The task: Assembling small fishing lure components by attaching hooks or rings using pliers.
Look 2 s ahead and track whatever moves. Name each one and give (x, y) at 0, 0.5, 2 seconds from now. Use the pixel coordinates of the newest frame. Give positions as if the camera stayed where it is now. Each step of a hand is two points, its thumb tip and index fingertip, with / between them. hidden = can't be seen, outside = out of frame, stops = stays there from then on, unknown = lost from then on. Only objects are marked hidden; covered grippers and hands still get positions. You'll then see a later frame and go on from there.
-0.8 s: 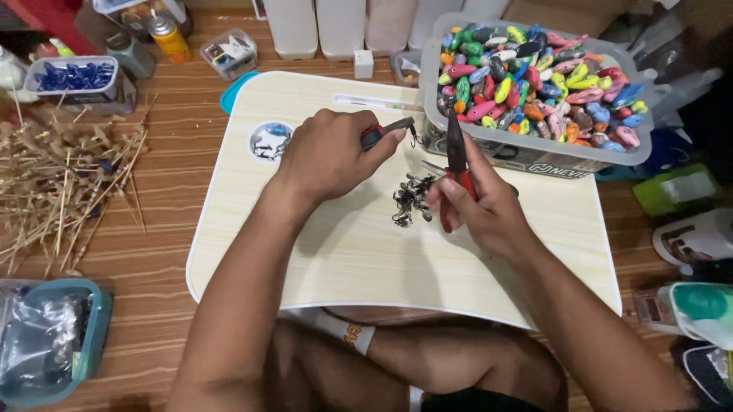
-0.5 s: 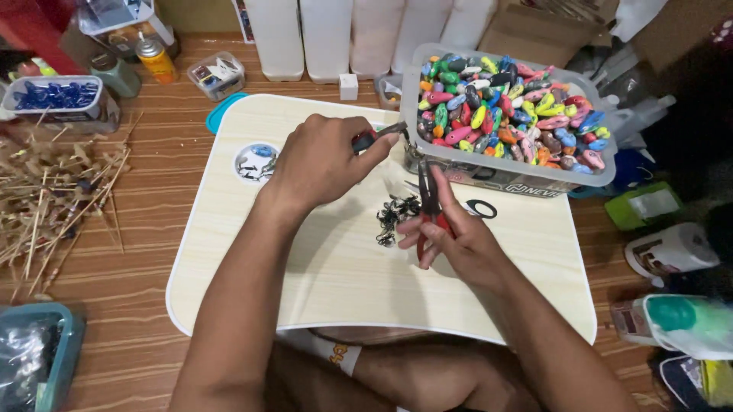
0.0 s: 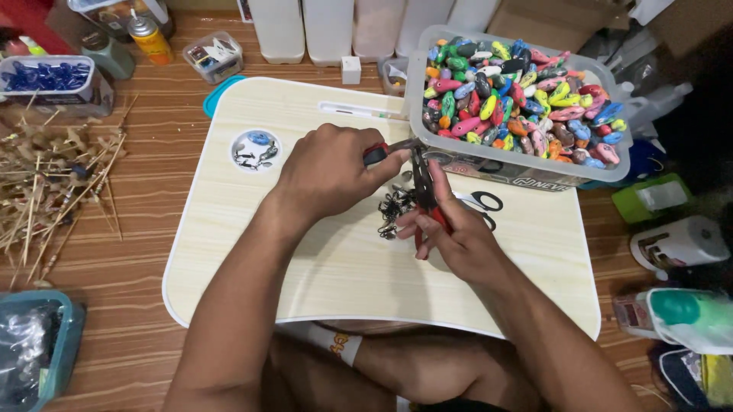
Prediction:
red-handled long-nose pliers: (426, 200) (436, 199) (434, 215)
right hand: (422, 219)/(430, 160) (435, 210)/(441, 159) (437, 218)/(436, 162)

